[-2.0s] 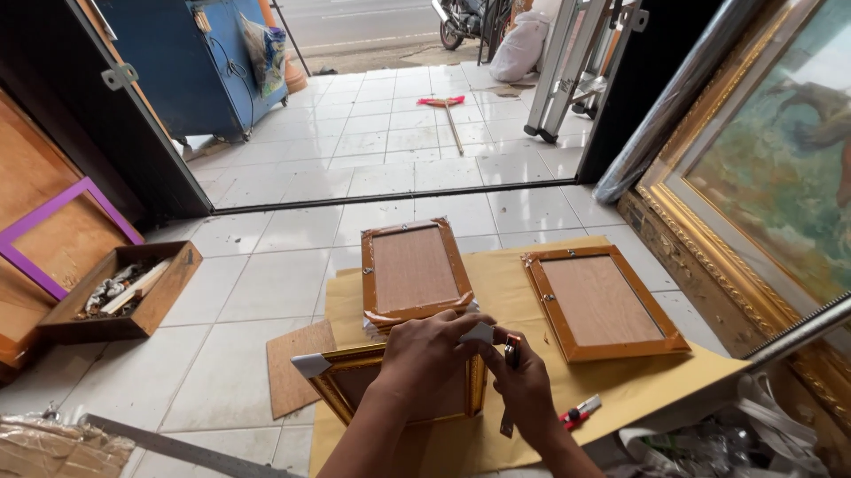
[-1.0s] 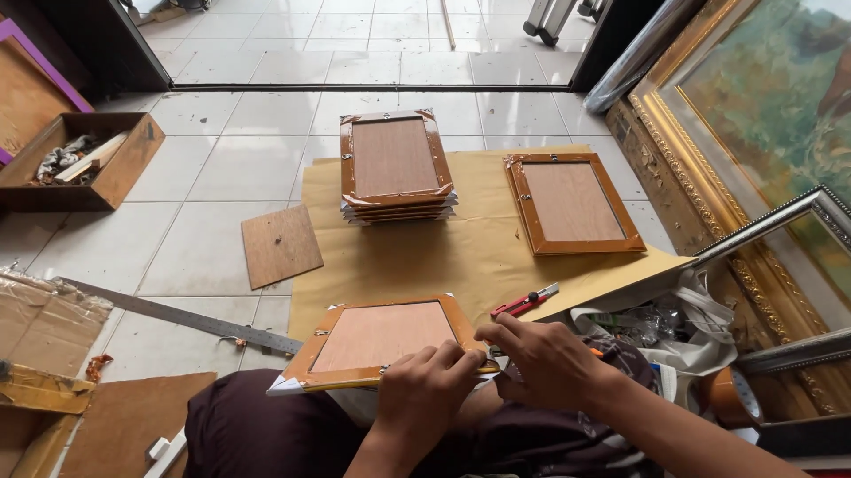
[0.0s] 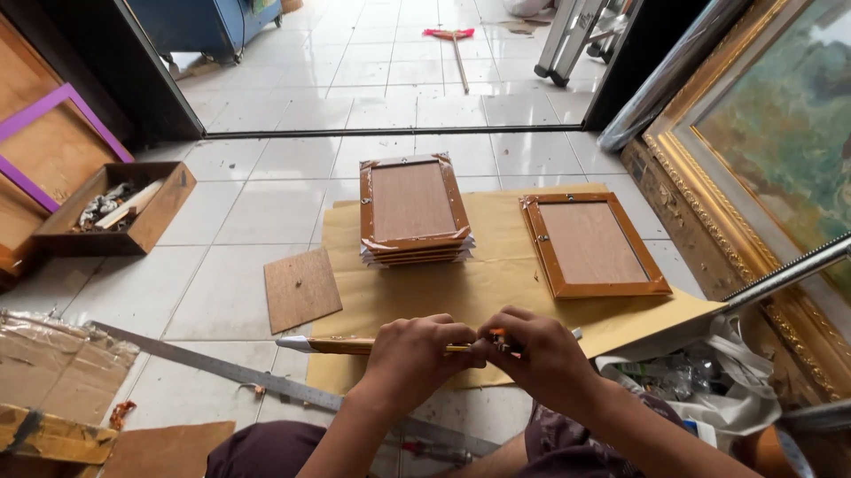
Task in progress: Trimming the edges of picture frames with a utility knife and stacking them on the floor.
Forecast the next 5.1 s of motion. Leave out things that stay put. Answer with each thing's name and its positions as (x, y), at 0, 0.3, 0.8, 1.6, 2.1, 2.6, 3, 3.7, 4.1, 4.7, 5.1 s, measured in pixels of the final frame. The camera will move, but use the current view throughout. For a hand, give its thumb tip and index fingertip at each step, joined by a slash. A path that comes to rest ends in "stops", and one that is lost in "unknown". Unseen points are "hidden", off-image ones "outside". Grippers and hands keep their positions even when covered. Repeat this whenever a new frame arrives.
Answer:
gold picture frame with wooden back: (366, 347) (361, 322) (366, 303) (380, 373) (380, 371) (378, 359) (381, 356) (381, 354) (380, 352) (363, 340) (365, 316)
small metal stapler with orange tip: (500, 340) (506, 299) (514, 312) (487, 392) (487, 391) (480, 389) (481, 380) (476, 381) (479, 387) (524, 310) hidden
left hand: (483, 357)/(471, 346) (482, 325)/(465, 299) (475, 289)/(460, 287) (479, 401)/(466, 390) (480, 402)/(464, 391) (475, 396)/(455, 387) (472, 396)/(453, 391) (469, 392)/(451, 389) (471, 393)/(453, 387) (476, 367)/(476, 353) (474, 324)/(467, 318)
right hand: (474, 347)/(483, 347) (473, 302)/(485, 314) (491, 269)/(488, 263) (496, 404)/(477, 380) (494, 400)/(478, 378) (480, 394)/(478, 379) (487, 396)/(477, 366) (486, 401)/(471, 375) (482, 399)/(465, 375) (524, 320)/(522, 305) (535, 347)/(541, 339)

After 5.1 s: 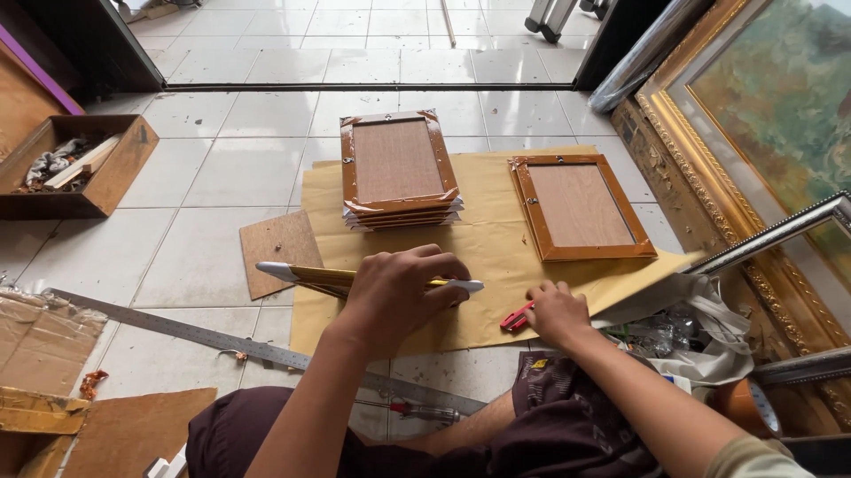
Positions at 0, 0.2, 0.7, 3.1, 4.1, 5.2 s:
gold picture frame with wooden back: (348, 283) (344, 288) (414, 317) (399, 156) stops
small metal stapler with orange tip: hidden hidden hidden (553, 322) (600, 284) (600, 284)
left hand: (466, 291)/(459, 284) (465, 300)/(457, 290) (421, 357)/(400, 316) unknown
right hand: (522, 312)/(528, 304) (481, 283)/(468, 323) (481, 327)/(477, 341) (560, 330)/(562, 326) (572, 339)/(586, 331) (531, 339)/(524, 339)

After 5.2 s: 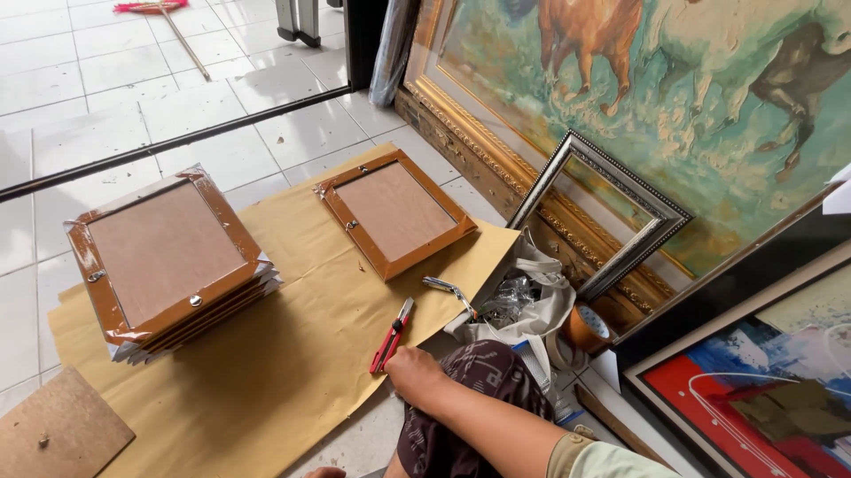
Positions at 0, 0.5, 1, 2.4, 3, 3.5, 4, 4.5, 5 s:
white paper corner protector: hidden hidden hidden (524, 257) (587, 383) (442, 332) (387, 404) hidden hidden
white cloth bag of supplies: (519, 299) (519, 299) (519, 299) (502, 284) (514, 291) stops
right hand: (402, 374)/(397, 376) (401, 374)/(393, 378) (434, 298)/(431, 307) (521, 264)/(526, 259) (588, 379)/(584, 389) (435, 335)/(433, 330) (390, 427)/(384, 390) (381, 380)/(372, 364) (389, 274)/(382, 275)

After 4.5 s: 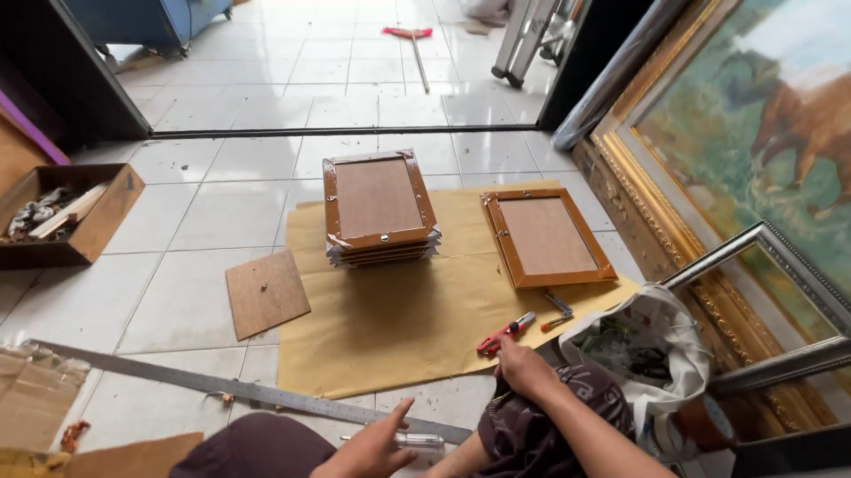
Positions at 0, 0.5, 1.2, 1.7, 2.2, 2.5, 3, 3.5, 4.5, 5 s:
gold picture frame with wooden back: (547, 236) (547, 236) (562, 218) (506, 237) (346, 313) (334, 321) (323, 323) stops
small metal stapler with orange tip: (557, 312) (557, 312) (557, 312) (557, 312) (557, 312) (557, 312) (557, 312) (557, 312) (547, 297) (527, 273)
white paper corner protector: hidden hidden hidden (633, 301) (482, 292) (456, 289) (428, 293) (428, 281) (433, 290) (435, 293)
left hand: (416, 456)/(413, 394) (430, 373)/(429, 361) (428, 374)/(433, 365) (521, 296)/(541, 265) (396, 305)/(394, 301) (371, 307)/(376, 305) (437, 304)/(417, 289) (432, 285)/(411, 285) (431, 295)/(428, 286) (434, 299)/(431, 290)
right hand: (500, 352)/(493, 340) (526, 282)/(519, 281) (559, 247)/(556, 249) (606, 298)/(595, 301) (490, 264)/(466, 303) (464, 288)/(452, 283) (440, 296)/(452, 276) (436, 287)/(441, 279) (553, 310)/(550, 291) (511, 270)/(522, 276)

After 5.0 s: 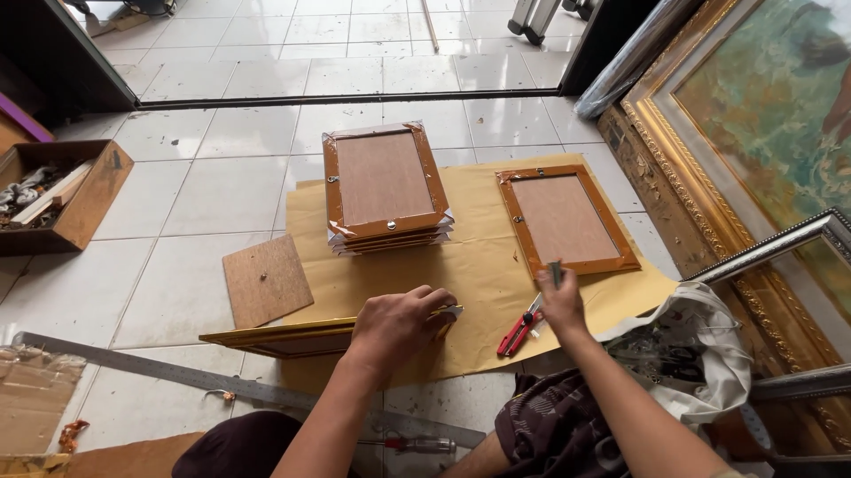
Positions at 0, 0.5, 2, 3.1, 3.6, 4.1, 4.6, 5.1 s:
gold picture frame with wooden back: (326, 339) (322, 378) (324, 372) (321, 341) (320, 373) (318, 373) (320, 361) (326, 343)
small metal stapler with orange tip: (555, 276) (481, 324) (465, 357) (491, 369) (465, 339) (457, 372) (455, 343) hidden
white paper corner protector: (452, 311) hidden hidden (451, 324) (453, 371) (450, 375) (447, 355) (451, 320)
left hand: (451, 317)/(447, 307) (454, 374)/(447, 366) (452, 375)/(441, 367) (435, 324)/(433, 320) (449, 379)/(441, 365) (449, 384)/(439, 369) (442, 360)/(431, 350) (449, 326)/(425, 323)
right hand: (536, 272)/(546, 276) (475, 341)/(469, 317) (457, 374)/(456, 350) (455, 294)/(455, 297) (468, 376)/(466, 344) (450, 382)/(449, 366) (452, 360)/(452, 340) (490, 347)/(484, 326)

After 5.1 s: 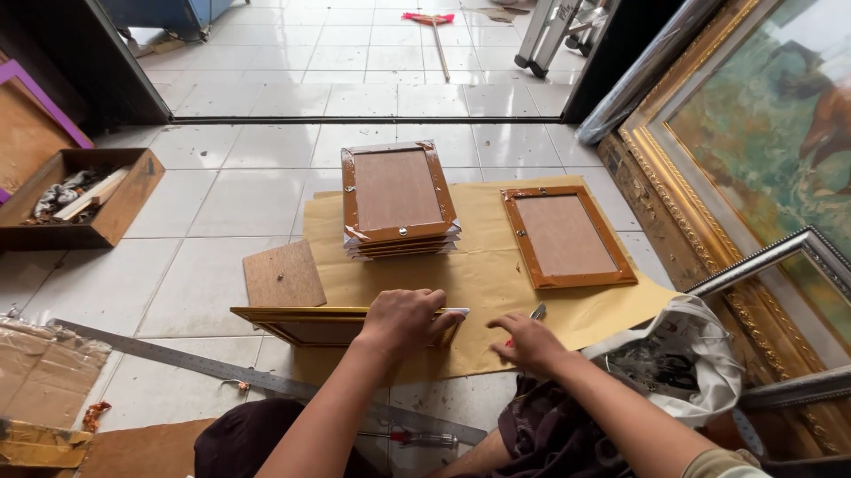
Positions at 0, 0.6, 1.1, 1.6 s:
gold picture frame with wooden back: (343, 327) (360, 321) (404, 258) (401, 260)
white paper corner protector: (457, 312) (460, 290) (477, 201) (464, 203)
left hand: (456, 315)/(434, 313) (226, 312)/(240, 315) (330, 236)/(340, 262) (313, 250)/(300, 261)
right hand: (492, 346)/(487, 327) (437, 318)/(435, 323) (466, 236)/(460, 235) (494, 235)/(493, 237)

